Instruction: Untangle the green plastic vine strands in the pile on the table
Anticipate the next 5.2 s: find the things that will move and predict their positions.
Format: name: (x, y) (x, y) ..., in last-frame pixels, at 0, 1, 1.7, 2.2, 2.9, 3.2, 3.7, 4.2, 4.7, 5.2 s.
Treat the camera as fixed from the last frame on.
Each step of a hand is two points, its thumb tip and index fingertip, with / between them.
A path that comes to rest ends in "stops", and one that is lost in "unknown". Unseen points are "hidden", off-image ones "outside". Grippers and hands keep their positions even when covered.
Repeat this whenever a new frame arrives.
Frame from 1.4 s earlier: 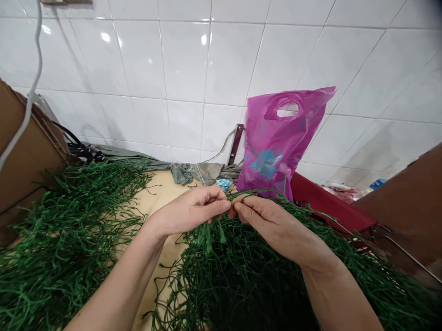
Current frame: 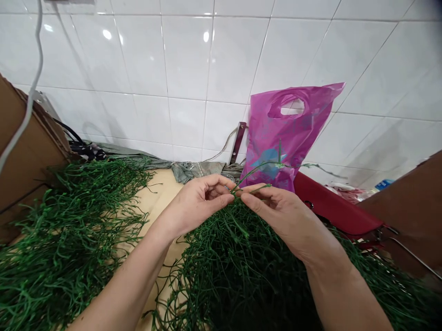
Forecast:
long green plastic vine strand: (276, 165) (267, 143) (276, 197) (262, 182) (274, 164) (292, 180) (276, 195) (276, 197) (278, 200) (289, 213)
left hand: (234, 198)/(237, 195) (233, 196)/(229, 203) (238, 197)/(237, 200) (241, 190)/(233, 197) (241, 187)/(231, 188) (243, 191)/(235, 193) (246, 191)/(235, 197) (236, 203)/(233, 200) (238, 209)/(232, 207) (238, 223)/(230, 216)
right hand: (241, 194)/(234, 197) (257, 206)/(255, 213) (233, 203)/(243, 211) (230, 199)/(230, 213) (252, 189)/(243, 199) (229, 200)/(226, 205) (231, 202)/(225, 205) (236, 200)/(239, 200) (235, 208)/(237, 209) (243, 216)/(245, 217)

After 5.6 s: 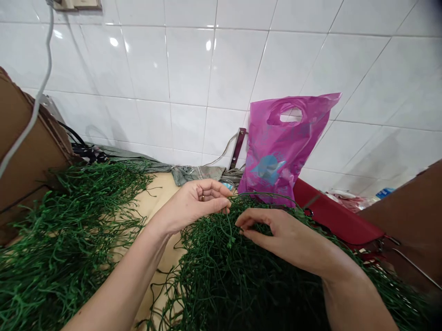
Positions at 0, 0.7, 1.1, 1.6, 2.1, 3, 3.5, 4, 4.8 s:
long green plastic vine strand: (262, 194) (248, 195) (196, 163) hidden hidden hidden hidden hidden hidden
tangled clump of green plastic vines: hidden hidden hidden hidden hidden (118, 196) (116, 198) (168, 158) (235, 197)
left hand: (233, 206)/(231, 200) (236, 198)/(234, 203) (218, 175)/(216, 178) (109, 153)/(121, 178) (221, 210)/(229, 204) (152, 197)/(146, 192) (139, 191)/(133, 186) (162, 155)/(164, 161) (192, 215)/(191, 209)
right hand: (244, 229)/(239, 228) (221, 207)/(227, 228) (211, 261)/(208, 281) (251, 248)/(236, 235) (249, 254)/(233, 238) (198, 251)/(195, 249) (202, 254)/(196, 253) (227, 220)/(219, 214) (261, 190)/(256, 201)

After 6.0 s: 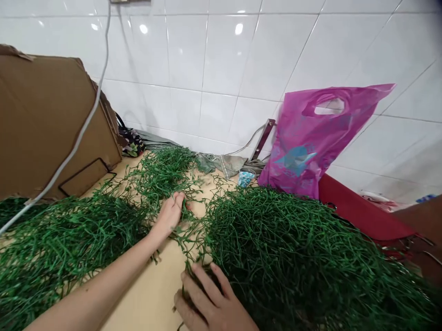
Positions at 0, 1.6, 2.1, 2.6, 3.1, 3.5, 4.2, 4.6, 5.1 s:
small bunch of green plastic vine strands: hidden (213, 238) (208, 235) (201, 230) (222, 223) (216, 216) (217, 212) (225, 210) (225, 216)
left hand: (184, 190)/(185, 201) (214, 231)/(216, 225) unknown

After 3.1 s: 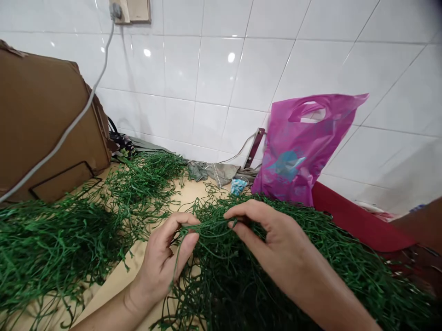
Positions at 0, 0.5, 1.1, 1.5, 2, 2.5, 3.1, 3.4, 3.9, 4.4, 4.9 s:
small bunch of green plastic vine strands: (207, 228) (200, 219) (202, 215) (212, 214) (211, 221) (204, 220) (202, 224) (202, 228) (214, 239) (216, 228) (207, 223)
left hand: (194, 231)/(195, 229) (183, 211)/(186, 229) (180, 207)/(187, 215) (191, 214)/(193, 217) (200, 224)/(198, 231) (185, 207)/(183, 215) (195, 213)/(199, 231) (198, 219)/(205, 228) (207, 236)/(201, 234) (204, 229)/(201, 233) (199, 222)/(199, 228)
right hand: (234, 221)/(224, 221) (243, 199)/(237, 197) (228, 213)/(220, 216) (242, 206)/(231, 206) (227, 221)/(220, 222) (247, 201)/(239, 205) (242, 205)/(232, 206) (213, 235)/(206, 226) (237, 230)/(228, 236) (243, 216)/(229, 217) (233, 214)/(227, 215)

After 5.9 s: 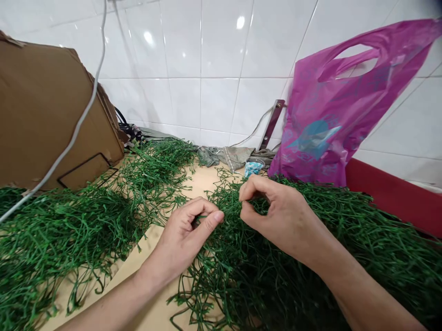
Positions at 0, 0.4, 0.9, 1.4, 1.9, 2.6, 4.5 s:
small bunch of green plastic vine strands: (229, 215) (221, 208) (219, 210) (224, 219) (222, 213) (222, 211) (218, 221)
left hand: (217, 210)/(212, 226) (209, 201)/(206, 221) (213, 203)/(208, 223) (220, 212)/(212, 233) (213, 204)/(208, 225) (217, 206)/(212, 226) (208, 201)/(208, 223)
right hand: (257, 198)/(258, 203) (259, 193)/(252, 192) (228, 208)/(229, 212) (268, 173)/(264, 187) (265, 192)/(259, 193) (232, 203)/(226, 211) (285, 187)/(283, 187)

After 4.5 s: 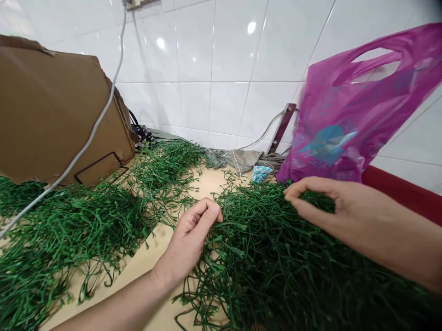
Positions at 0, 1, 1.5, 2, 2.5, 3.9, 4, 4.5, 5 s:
small bunch of green plastic vine strands: (227, 222) (226, 214) (224, 212) (228, 215) (222, 211) (226, 212) (229, 210) (226, 205) (237, 205)
left hand: (217, 203)/(217, 225) (223, 204)/(222, 221) (227, 215)/(225, 220) (226, 216)/(221, 223) (223, 213)/(220, 213) (225, 209)/(218, 225) (222, 206)/(215, 223) (217, 209)/(228, 216) (228, 216)/(230, 212)
right hand: (297, 192)/(295, 192) (236, 212)/(227, 215) (234, 212)/(224, 213) (238, 221)/(233, 227) (234, 212)/(226, 219) (239, 207)/(232, 215) (245, 202)/(236, 209) (239, 201)/(231, 194) (255, 187)/(252, 186)

